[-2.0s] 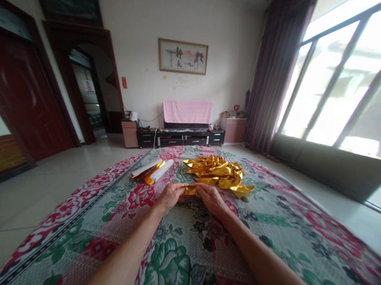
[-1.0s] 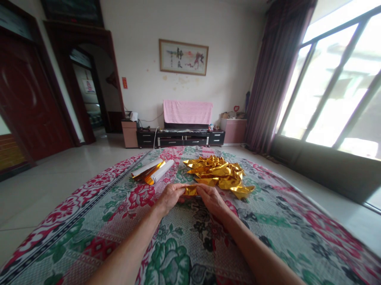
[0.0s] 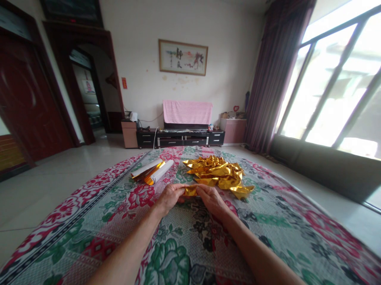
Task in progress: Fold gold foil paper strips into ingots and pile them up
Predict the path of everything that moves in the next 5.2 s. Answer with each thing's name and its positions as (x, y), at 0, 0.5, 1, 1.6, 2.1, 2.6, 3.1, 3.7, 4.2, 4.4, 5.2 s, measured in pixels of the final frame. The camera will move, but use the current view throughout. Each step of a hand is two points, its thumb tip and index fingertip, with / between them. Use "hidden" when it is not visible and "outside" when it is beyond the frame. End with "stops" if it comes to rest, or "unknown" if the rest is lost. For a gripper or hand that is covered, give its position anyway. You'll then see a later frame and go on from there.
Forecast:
folded gold foil ingot: (190, 191) (190, 191) (190, 188) (190, 190) (190, 189) (194, 185) (194, 187) (212, 182) stops
left hand: (187, 189)/(192, 185) (187, 189)/(192, 186) (185, 185)/(190, 184) (185, 181)/(186, 191) (184, 180)/(185, 190) (178, 185)/(184, 173) (183, 187)/(188, 188) (204, 183)/(208, 184) (165, 172)/(165, 174) unknown
right hand: (197, 187)/(189, 187) (197, 188)/(189, 187) (201, 185)/(195, 181) (203, 190)/(198, 190) (203, 190)/(198, 192) (205, 191)/(199, 190) (207, 192)/(201, 187) (221, 186)/(216, 177) (196, 196)/(187, 188) (185, 202)/(176, 199) (185, 198)/(178, 197)

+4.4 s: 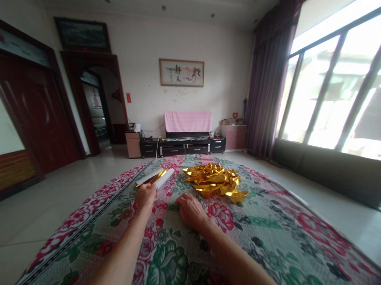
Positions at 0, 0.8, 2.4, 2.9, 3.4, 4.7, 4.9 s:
gold foil sheet with white back: hidden hidden hidden (159, 172) (186, 175) (196, 185) (196, 186)
curled white and gold foil sheet: hidden hidden hidden (156, 164) (134, 171) stops
right hand: (184, 207)/(176, 205) (184, 204)/(177, 204) (186, 198)/(180, 197) (186, 202)/(179, 196) (191, 186)/(191, 181) (200, 187)/(196, 190) (200, 187)/(197, 190)

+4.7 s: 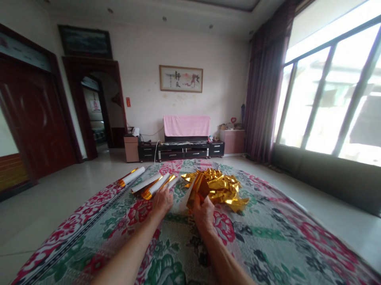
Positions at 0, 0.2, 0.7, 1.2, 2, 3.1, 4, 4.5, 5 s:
gold foil sheet with white back: (195, 192) (195, 193) (195, 190) (192, 200) (188, 227) (188, 222) (187, 218) (187, 219) (182, 213)
left hand: (170, 193)/(170, 193) (172, 191)/(172, 192) (191, 198)/(185, 183) (181, 200)/(186, 197) (174, 231)/(178, 233) (177, 219)/(182, 222) (177, 216)/(177, 210) (176, 214)/(178, 210) (178, 203)/(177, 193)
right hand: (199, 194)/(195, 197) (199, 194)/(196, 197) (197, 197)/(194, 195) (200, 203)/(195, 198) (203, 243)/(194, 236) (198, 215)/(196, 213) (198, 213)/(198, 217) (198, 213)/(197, 215) (194, 207)/(192, 209)

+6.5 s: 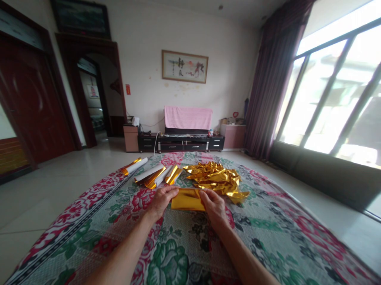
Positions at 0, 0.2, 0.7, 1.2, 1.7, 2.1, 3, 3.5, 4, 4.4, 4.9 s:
gold foil sheet with white back: (188, 199) (188, 199) (187, 200) (187, 200) (186, 200) (187, 201) (187, 208) stops
left hand: (179, 191)/(180, 189) (179, 191)/(181, 189) (179, 190)/(180, 189) (178, 190)/(179, 189) (177, 191)/(179, 189) (176, 191)/(179, 188) (175, 198)/(176, 200) (176, 199)/(179, 201) (178, 200)/(180, 205) (185, 207)/(181, 204) (186, 214)/(181, 207)
right hand: (201, 192)/(199, 193) (201, 192)/(199, 193) (202, 191)/(199, 194) (201, 192)/(198, 195) (201, 194)/(198, 196) (201, 194)/(198, 198) (200, 201)/(199, 206) (199, 202)/(198, 201) (197, 202)/(194, 207) (193, 208)/(195, 206) (193, 214)/(193, 208)

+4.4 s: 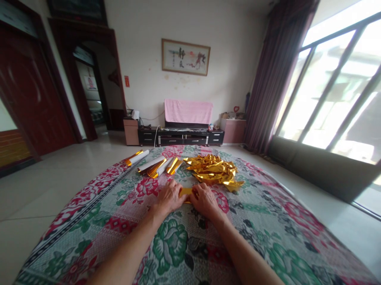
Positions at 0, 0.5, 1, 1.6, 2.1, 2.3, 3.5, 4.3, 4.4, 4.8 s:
left hand: (185, 194)/(182, 191) (186, 199)/(181, 193) (172, 198)/(181, 188) (171, 200)/(180, 198) (174, 201)/(179, 197) (174, 198)/(178, 197) (175, 187)/(179, 187) stops
right hand: (192, 194)/(194, 193) (192, 199)/(192, 194) (197, 198)/(190, 192) (198, 199)/(193, 195) (199, 201)/(195, 200) (198, 197)/(195, 200) (198, 186)/(197, 190) stops

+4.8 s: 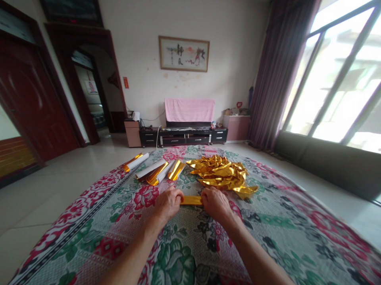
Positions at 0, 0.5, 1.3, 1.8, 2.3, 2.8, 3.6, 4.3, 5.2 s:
left hand: (179, 196)/(183, 200) (179, 195)/(182, 197) (177, 195)/(181, 193) (177, 195)/(179, 195) (177, 194)/(178, 195) (178, 194)/(180, 195) (186, 197)/(184, 200) (181, 200)/(183, 198) (191, 200)/(184, 198)
right hand: (205, 194)/(204, 199) (205, 194)/(204, 199) (206, 194)/(205, 199) (204, 194)/(205, 198) (205, 194)/(205, 198) (204, 195)/(204, 197) (201, 196)/(202, 199) (203, 199)/(201, 199) (200, 201)/(202, 200)

